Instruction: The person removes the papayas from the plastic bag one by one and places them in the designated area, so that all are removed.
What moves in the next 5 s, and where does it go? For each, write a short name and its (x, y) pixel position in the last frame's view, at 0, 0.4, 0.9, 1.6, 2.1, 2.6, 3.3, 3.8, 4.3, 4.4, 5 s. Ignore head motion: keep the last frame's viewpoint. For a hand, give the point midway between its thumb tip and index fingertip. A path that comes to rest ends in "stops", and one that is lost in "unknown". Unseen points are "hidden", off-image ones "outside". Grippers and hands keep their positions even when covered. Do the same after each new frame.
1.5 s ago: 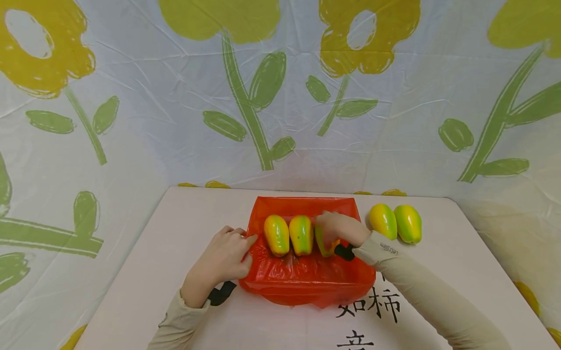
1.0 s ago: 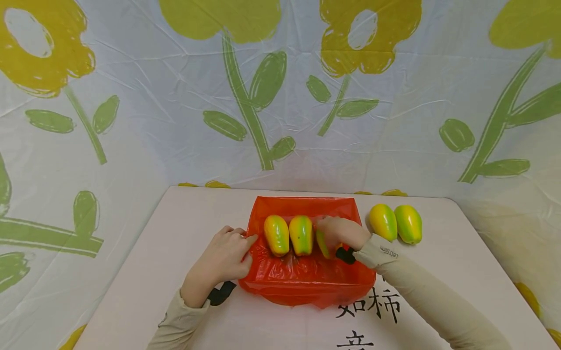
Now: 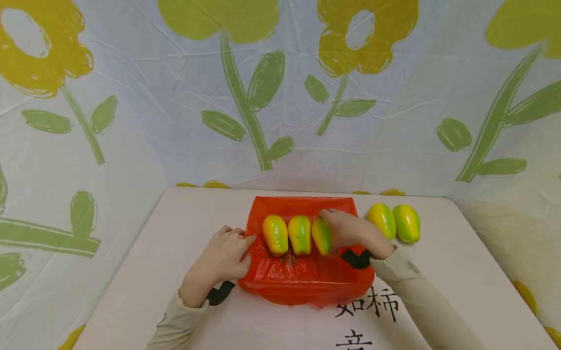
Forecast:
yellow-green papaya: (324, 235) (326, 234) (332, 233) (350, 229) (368, 224) (387, 219) (411, 215) (425, 213) (434, 213) (438, 215) (442, 223)
right hand: (325, 236) (328, 234) (335, 235) (356, 229) (376, 224) (395, 221) (419, 217) (432, 214) (439, 214) (443, 216) (446, 225)

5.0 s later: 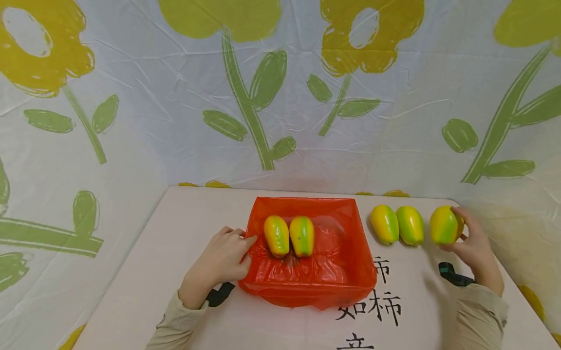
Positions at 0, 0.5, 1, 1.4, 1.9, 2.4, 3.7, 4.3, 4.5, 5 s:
yellow-green papaya: (446, 226) (441, 230) (439, 230) (439, 229) (438, 227) (434, 224) stops

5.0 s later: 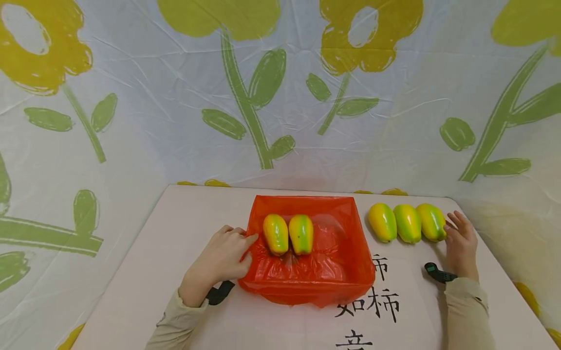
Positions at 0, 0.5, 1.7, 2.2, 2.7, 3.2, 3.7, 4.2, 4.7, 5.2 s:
right hand: (456, 217) (454, 207) (377, 185) (334, 192) (300, 212) (293, 233) (295, 238) (296, 241) (296, 239) (301, 236)

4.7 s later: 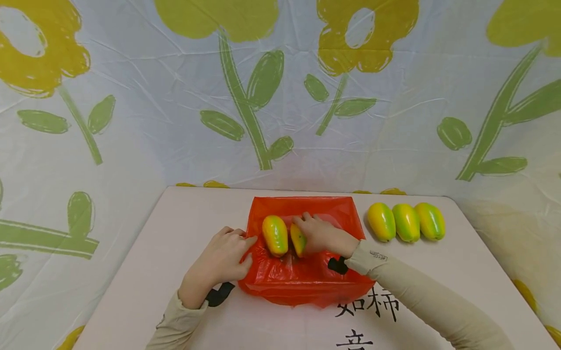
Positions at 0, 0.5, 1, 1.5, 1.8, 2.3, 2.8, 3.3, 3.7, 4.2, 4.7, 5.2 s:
yellow-green papaya: (302, 236) (304, 233) (316, 225) (330, 222) (343, 222) (375, 225) (394, 237) (395, 252) (396, 259) (397, 260) (395, 261) (393, 263)
right hand: (296, 239) (300, 237) (314, 227) (332, 224) (347, 227) (386, 230) (405, 243) (405, 255) (404, 261) (405, 262) (402, 264) (399, 265)

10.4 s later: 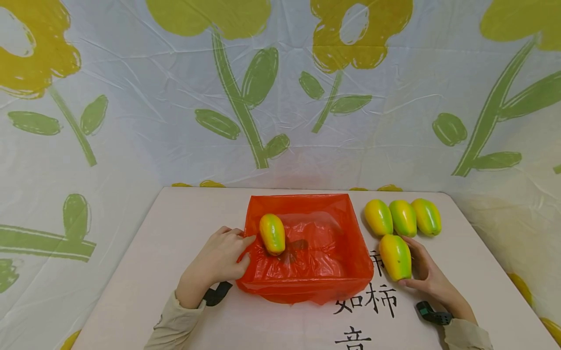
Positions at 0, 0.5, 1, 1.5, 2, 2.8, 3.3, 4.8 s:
right hand: (403, 260) (401, 260) (401, 260) (403, 258) (411, 250) (390, 215) (360, 197) (268, 229)

